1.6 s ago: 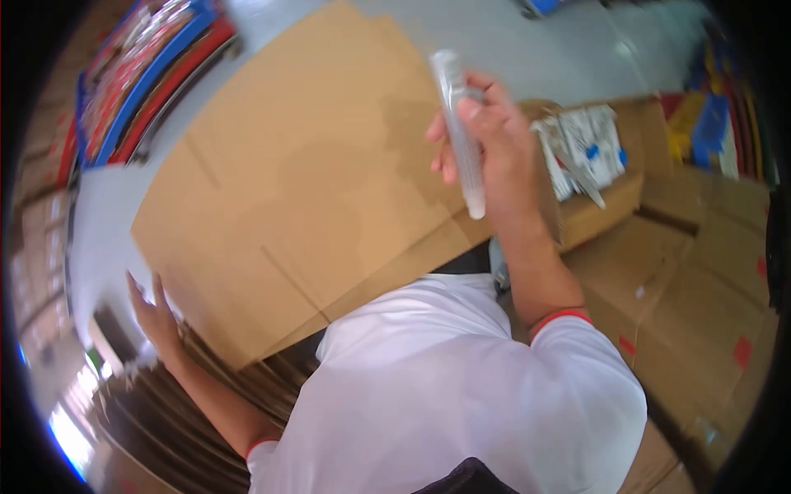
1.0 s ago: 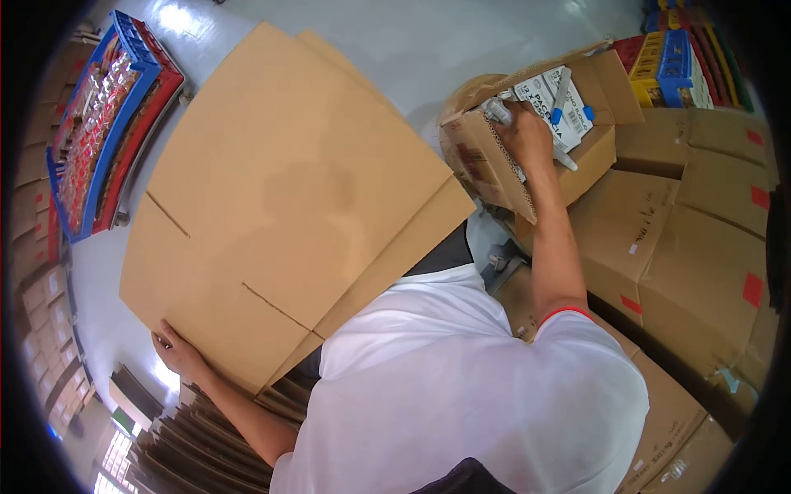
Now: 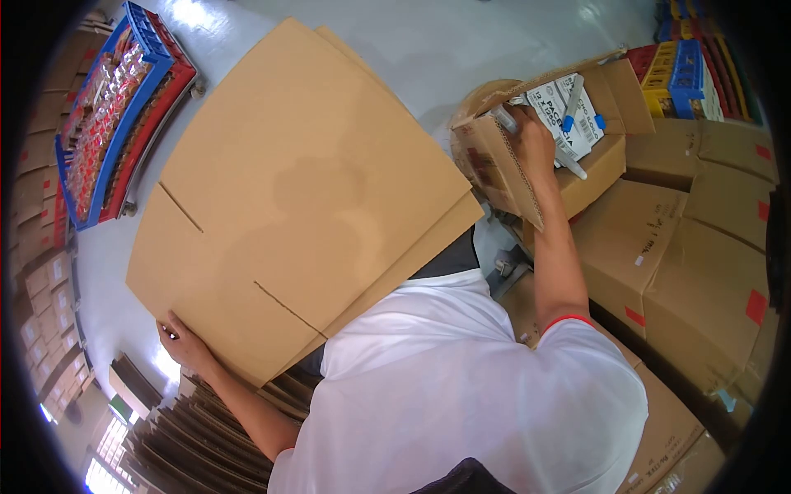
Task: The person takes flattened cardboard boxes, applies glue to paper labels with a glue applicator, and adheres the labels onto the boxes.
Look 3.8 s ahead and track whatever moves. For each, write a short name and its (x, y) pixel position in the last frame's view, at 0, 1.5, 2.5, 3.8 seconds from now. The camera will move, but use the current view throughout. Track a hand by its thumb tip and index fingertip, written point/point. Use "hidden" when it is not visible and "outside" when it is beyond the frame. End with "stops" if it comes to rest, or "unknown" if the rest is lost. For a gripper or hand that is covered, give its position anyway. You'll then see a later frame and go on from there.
translucent glue pen: (504, 119) (382, 87) (293, 128) (286, 183)
white Panaderia biscuits paper label: hidden (356, 121) (308, 189) (317, 170)
left hand: (169, 313)/(159, 319) (276, 214)/(274, 198) (372, 242)/(337, 191) (377, 237)/(338, 198)
right hand: (498, 128)/(507, 103) (424, 42)/(358, 71) (295, 123)/(286, 116) (280, 198)/(268, 175)

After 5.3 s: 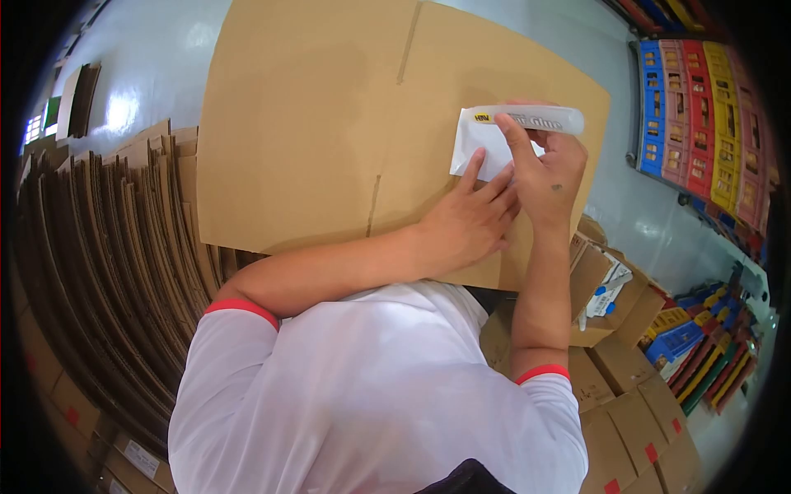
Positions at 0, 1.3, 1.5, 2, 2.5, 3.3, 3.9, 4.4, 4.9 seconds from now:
translucent glue pen: (525, 119) (602, 191) (594, 210) (539, 185) (555, 188) (595, 214) (567, 175) (571, 158) (596, 188)
white Panaderia biscuits paper label: (497, 146) (497, 146) (497, 146) (497, 146) (497, 146) (509, 156) (460, 52) (462, 50) (517, 160)
left hand: (507, 242)/(512, 201) (504, 225)/(529, 176) (494, 194)/(510, 167) (480, 150)/(492, 138) (483, 152)/(491, 138) (512, 184)/(524, 154) (474, 19)/outside (464, 20)/(465, 1) (478, 142)/(467, 135)
right hand: (505, 116)/(512, 107) (591, 186)/(597, 180) (583, 205)/(589, 200) (522, 185)/(530, 171) (536, 184)/(545, 178) (585, 210)/(594, 204) (561, 151)/(549, 147) (555, 124)/(547, 128) (576, 180)/(578, 183)

